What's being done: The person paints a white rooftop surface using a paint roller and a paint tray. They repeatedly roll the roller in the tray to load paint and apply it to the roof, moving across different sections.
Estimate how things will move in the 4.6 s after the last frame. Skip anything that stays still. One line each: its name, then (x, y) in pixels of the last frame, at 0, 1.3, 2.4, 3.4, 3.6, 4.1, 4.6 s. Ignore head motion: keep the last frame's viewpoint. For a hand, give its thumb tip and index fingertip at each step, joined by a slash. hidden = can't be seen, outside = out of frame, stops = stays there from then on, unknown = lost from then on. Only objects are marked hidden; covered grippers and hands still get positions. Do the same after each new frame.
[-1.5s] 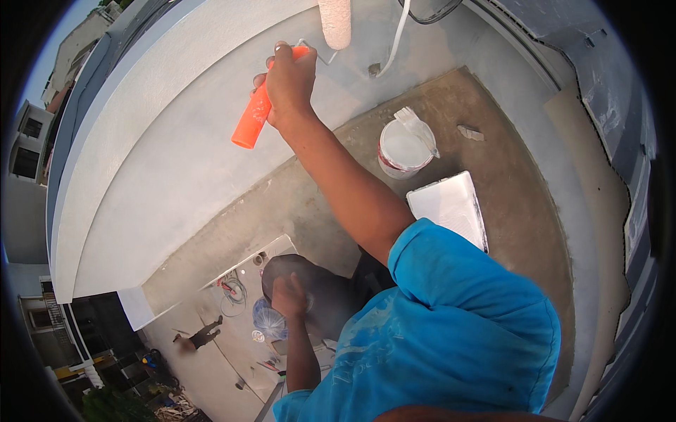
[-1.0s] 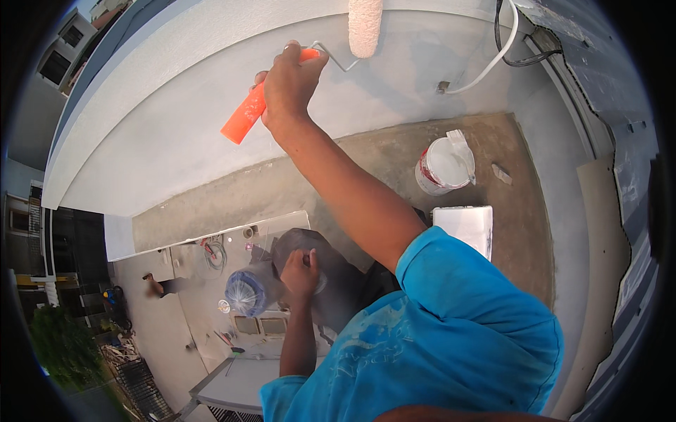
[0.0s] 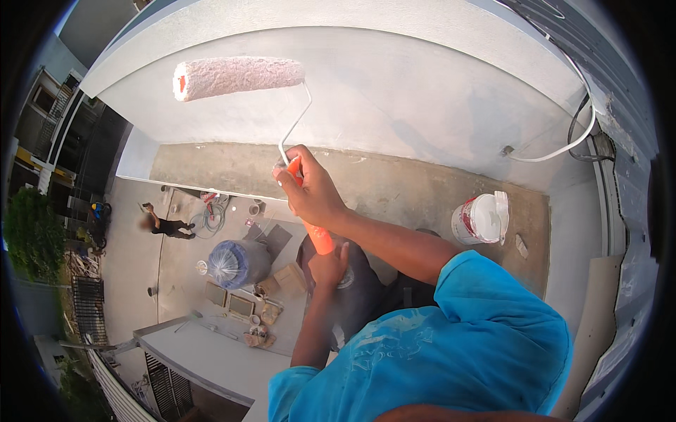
paint roller with orange handle: (241, 77) (249, 43) (233, 41) (236, 25) (303, 20) (454, 46) (347, 21)
left hand: (345, 247)/(338, 248) (353, 227)/(348, 231) (345, 230)/(340, 232) (337, 230)/(332, 232) stops
right hand: (276, 175)/(284, 164) (326, 38)/(327, 34) (300, 32)/(304, 29) (306, 30)/(304, 27) (392, 45)/(389, 42) (526, 103)/(523, 98) (432, 52)/(431, 48)

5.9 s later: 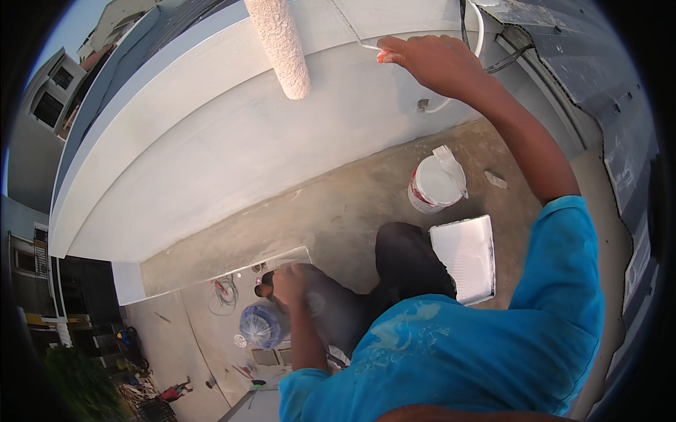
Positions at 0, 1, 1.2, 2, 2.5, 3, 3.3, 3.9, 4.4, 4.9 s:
paint roller with orange handle: (280, 42) (414, 35) (394, 27) (437, 35) (412, 41) (382, 76) (369, 159) (348, 184) (361, 206) (365, 200)
left hand: (295, 265)/(288, 268) (290, 267)/(283, 272) (292, 265)/(284, 269) (288, 267)/(281, 271) (290, 266)/(285, 272) (293, 266)/(291, 272) (298, 267)/(287, 266) (331, 296)/(304, 290) (331, 296)/(305, 291) unknown
right hand: (389, 59)/(387, 51) (489, 65)/(487, 55) (474, 64)/(472, 55) (500, 67)/(500, 59) (488, 63)/(486, 55) (462, 140)/(457, 129) (420, 227)/(421, 201) (405, 245)/(406, 236) (414, 270)/(416, 258) (418, 264)/(419, 258)

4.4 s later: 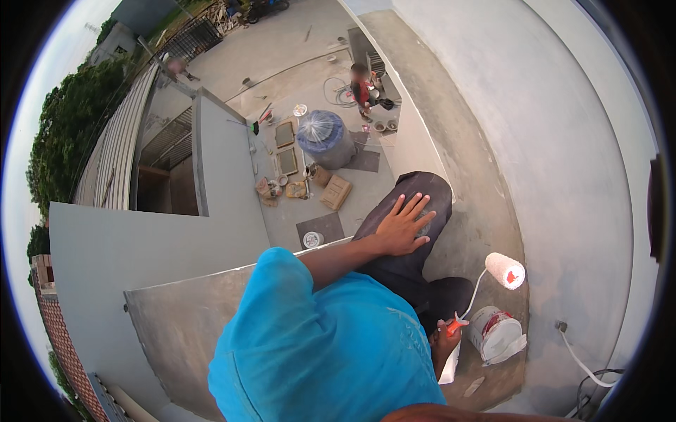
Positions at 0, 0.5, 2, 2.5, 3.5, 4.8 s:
paint roller with orange handle: (505, 270) (503, 271) (500, 271) (507, 270) (519, 243) (518, 246)
right hand: (439, 320)/(447, 321) (436, 321)/(442, 321) (433, 324)/(440, 322) (438, 316)/(445, 317) (452, 315)/(454, 314) (449, 310)/(454, 308)

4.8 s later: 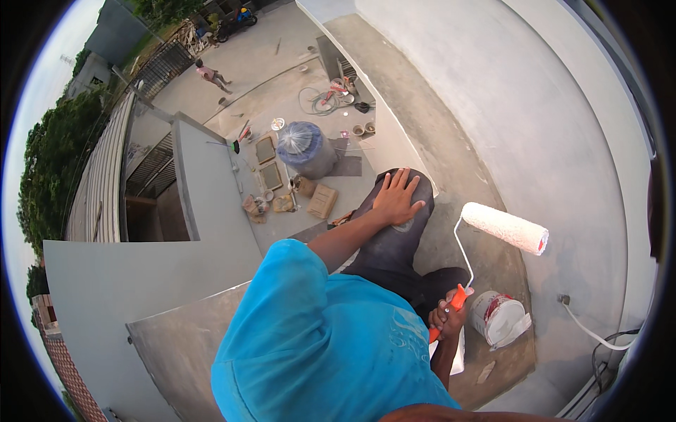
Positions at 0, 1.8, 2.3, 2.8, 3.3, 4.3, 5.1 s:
paint roller with orange handle: (505, 228) (498, 228) (495, 226) (499, 233) (530, 247) (522, 253) (523, 258)

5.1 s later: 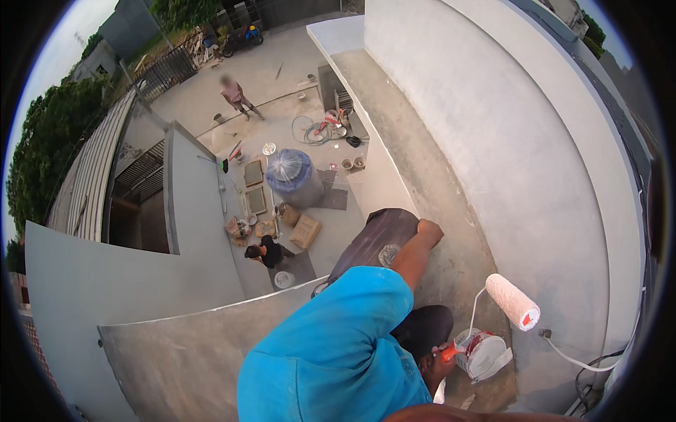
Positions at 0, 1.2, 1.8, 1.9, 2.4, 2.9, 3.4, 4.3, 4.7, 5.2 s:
paint roller with orange handle: (512, 302) (509, 295) (509, 296) (507, 294) (508, 294) (506, 293) (509, 207) (480, 187) (470, 197) (511, 263)
left hand: (430, 241)/(437, 238) (424, 242)/(425, 238) (424, 241)/(428, 237) (422, 245)/(426, 240) (423, 242)/(420, 241) (432, 240)/(424, 240) (417, 231)/(418, 225) (421, 254)/(422, 242) stops
right hand: (434, 348)/(442, 348) (432, 344)/(441, 344) (431, 347)/(440, 345) (430, 346)/(440, 343) (432, 344)/(440, 342) (432, 338)/(439, 338) (466, 292)/(476, 289) (453, 285)/(466, 277) (441, 289)/(451, 283) (451, 325)/(461, 326)

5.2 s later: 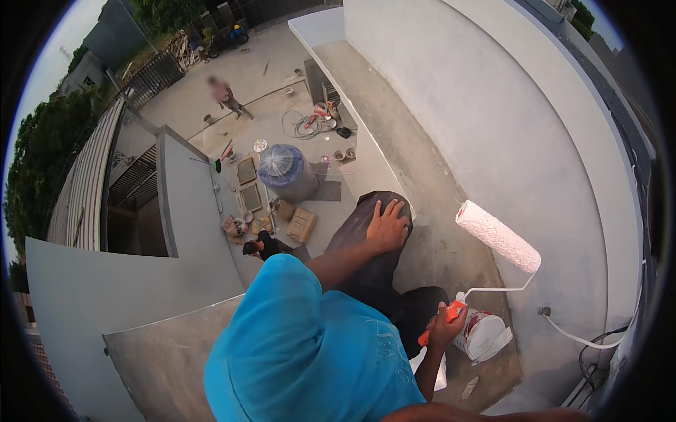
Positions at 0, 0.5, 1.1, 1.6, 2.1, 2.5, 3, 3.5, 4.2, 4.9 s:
paint roller with orange handle: (499, 236) (472, 267) (466, 267) (465, 268) (466, 271) (466, 270) (465, 269) (471, 208) (461, 219) (468, 263)
left hand: (405, 231)/(405, 224) (403, 230)/(402, 227) (351, 167)/(335, 159) (337, 171)/(333, 162) (389, 225)/(384, 203) (389, 223)/(384, 202) unknown
right hand: (441, 303)/(451, 304) (421, 324)/(432, 322) (417, 322)/(427, 319) (417, 323)/(431, 317) (417, 324)/(431, 320) (418, 323)/(433, 318) (418, 322)/(432, 317) (423, 288)/(431, 285) (414, 297)/(423, 292) (417, 320)/(419, 325)

